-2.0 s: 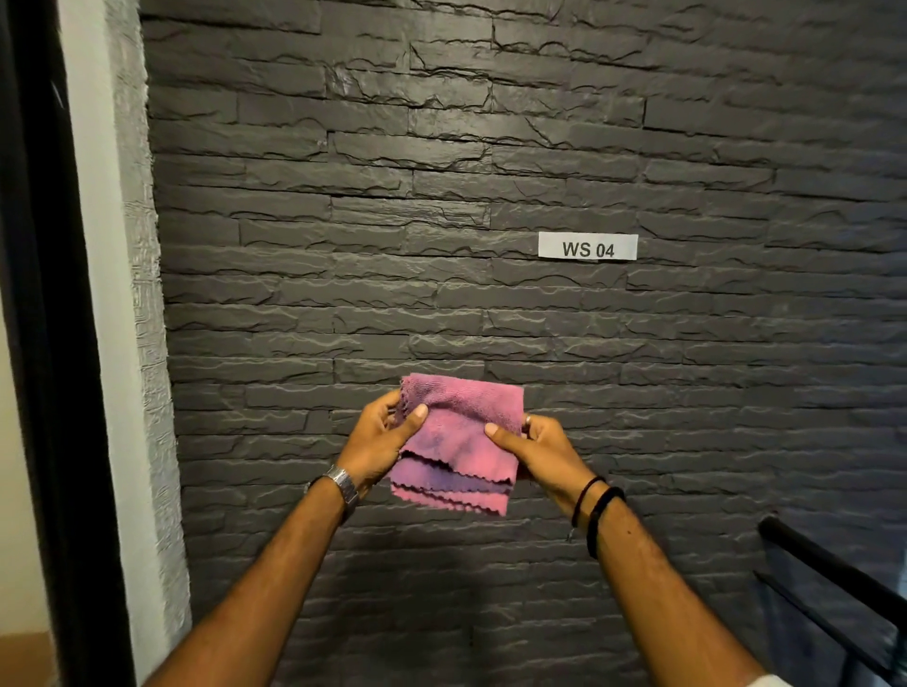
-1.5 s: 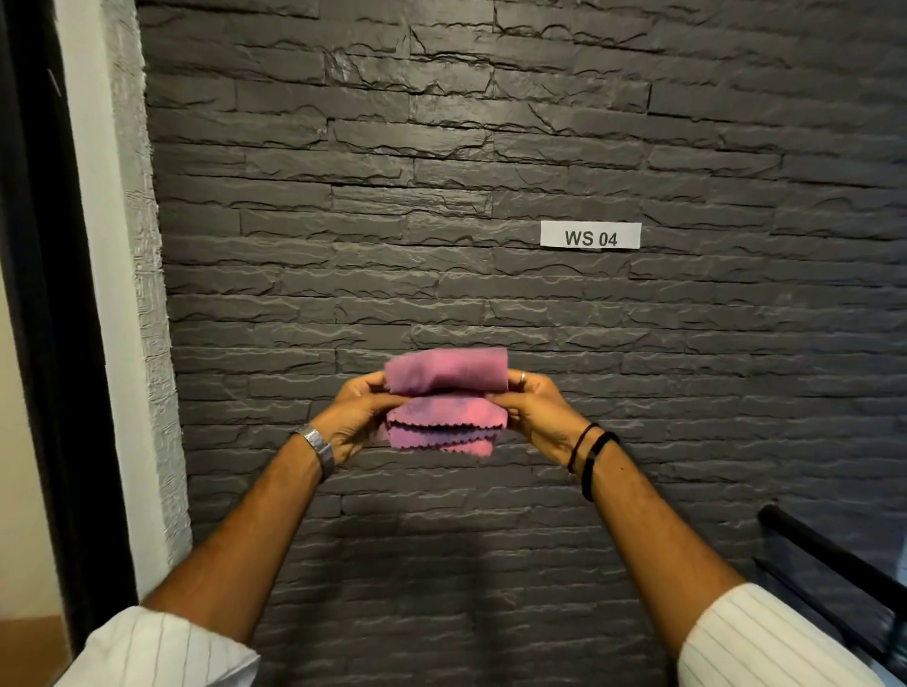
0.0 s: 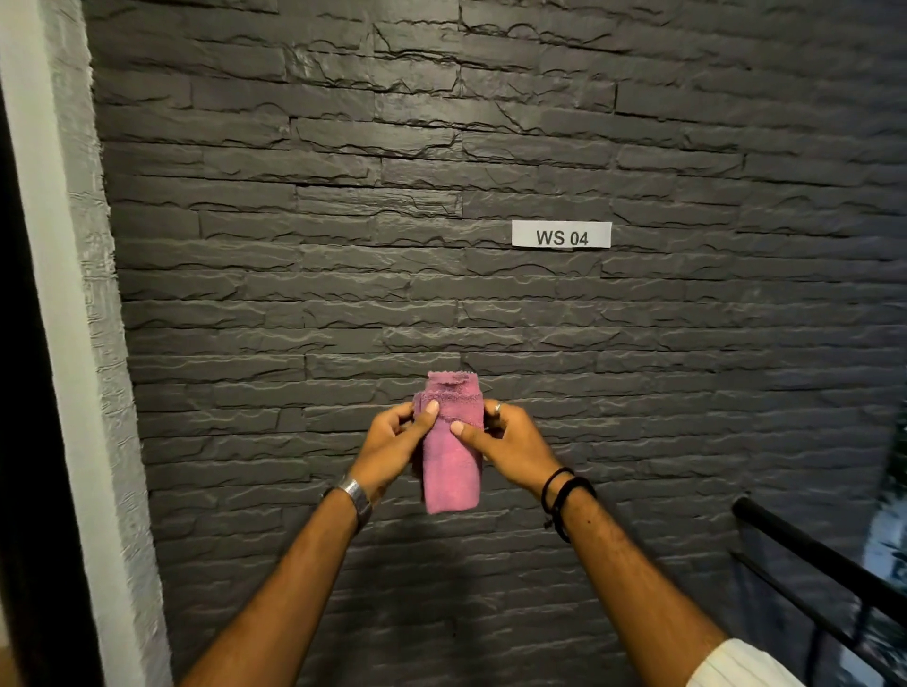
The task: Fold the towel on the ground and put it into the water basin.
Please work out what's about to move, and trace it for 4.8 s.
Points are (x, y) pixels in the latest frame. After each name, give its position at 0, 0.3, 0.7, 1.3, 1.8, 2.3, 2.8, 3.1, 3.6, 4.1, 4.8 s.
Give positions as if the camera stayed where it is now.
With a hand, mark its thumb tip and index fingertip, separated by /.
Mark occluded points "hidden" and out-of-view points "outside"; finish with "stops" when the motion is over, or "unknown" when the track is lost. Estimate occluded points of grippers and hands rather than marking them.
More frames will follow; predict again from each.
pink towel: (451, 442) (495, 454) (550, 460) (737, 575) hidden hidden hidden hidden hidden hidden hidden
left hand: (437, 408)/(445, 413) (493, 426)/(492, 418) (532, 467)/(517, 455) (704, 535)/(701, 532) unknown
right hand: (454, 428)/(453, 413) (495, 419)/(494, 416) (578, 452)/(586, 434) (817, 634)/(824, 591) unknown

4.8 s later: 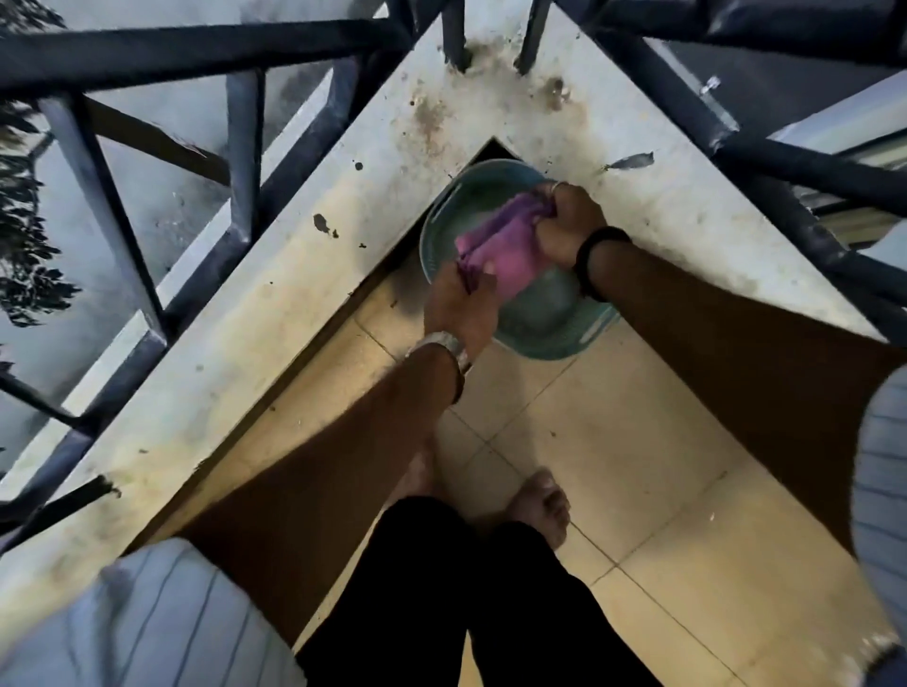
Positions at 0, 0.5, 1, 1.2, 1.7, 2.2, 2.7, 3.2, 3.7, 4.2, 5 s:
pink towel: (506, 246) (495, 240) (479, 236) (491, 229) (494, 248) stops
left hand: (486, 270)/(479, 271) (492, 269)/(470, 286) (442, 279)/(433, 253) (442, 278)/(441, 254) (467, 386)/(390, 279) unknown
right hand: (541, 217)/(529, 193) (521, 199)/(517, 180) (511, 231)/(502, 208) (479, 291)/(482, 251) (558, 394)/(559, 284) unknown

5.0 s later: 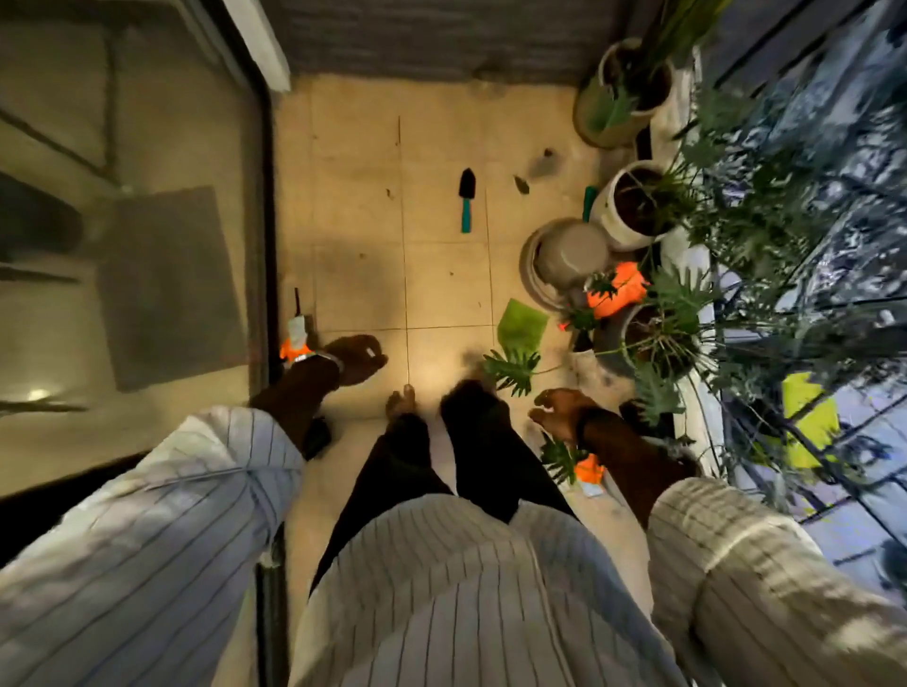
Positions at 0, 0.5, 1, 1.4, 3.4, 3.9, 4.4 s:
green towel: (522, 327) (522, 327) (522, 327) (523, 312) hidden hidden (709, 156)
left hand: (382, 356)/(373, 357) (441, 271)/(436, 278) (453, 281)/(447, 289) (439, 285)/(436, 289) unknown
right hand: (530, 413)/(543, 404) (541, 272)/(548, 295) (498, 317)/(503, 313) (497, 301)/(504, 304) unknown

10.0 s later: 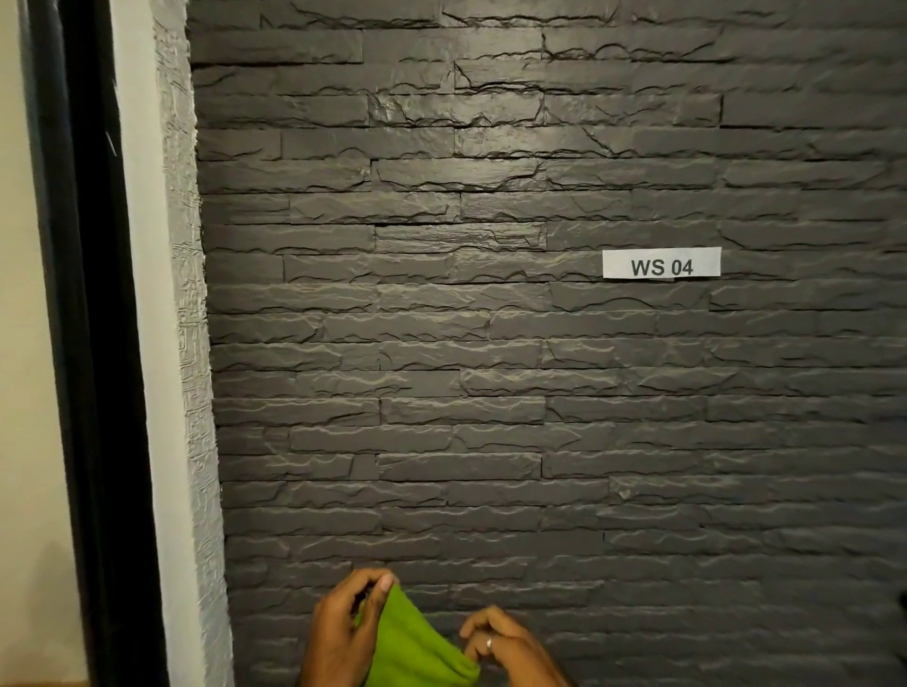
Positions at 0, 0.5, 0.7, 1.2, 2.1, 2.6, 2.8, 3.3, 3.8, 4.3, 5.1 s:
green towel: (411, 649) outside outside outside outside outside outside outside outside outside outside
left hand: (389, 577)/(399, 580) (384, 595)/(393, 599) (387, 620)/(396, 622) (381, 657)/(384, 670) outside outside outside outside outside outside outside
right hand: (475, 663)/(476, 662) outside/(471, 674) outside outside outside/(487, 664) outside outside outside outside outside outside

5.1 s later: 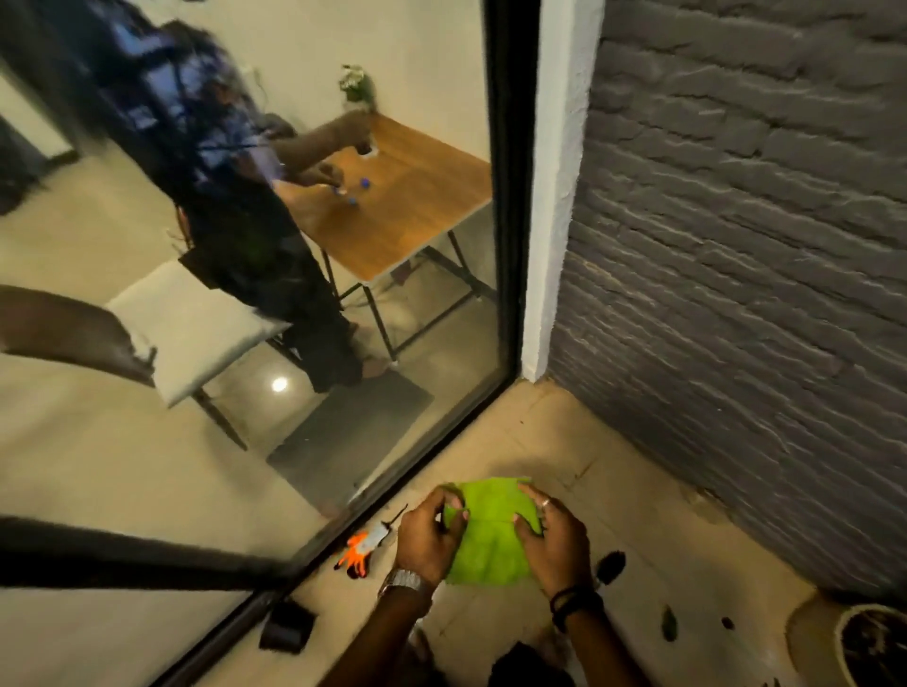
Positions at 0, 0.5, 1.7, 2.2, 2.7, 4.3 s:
green towel: (490, 531) (294, 660) outside outside hidden hidden
left hand: (463, 515)/(459, 507) (300, 620)/(302, 593) outside unknown
right hand: (507, 522)/(515, 480) (331, 619)/(336, 552) outside unknown

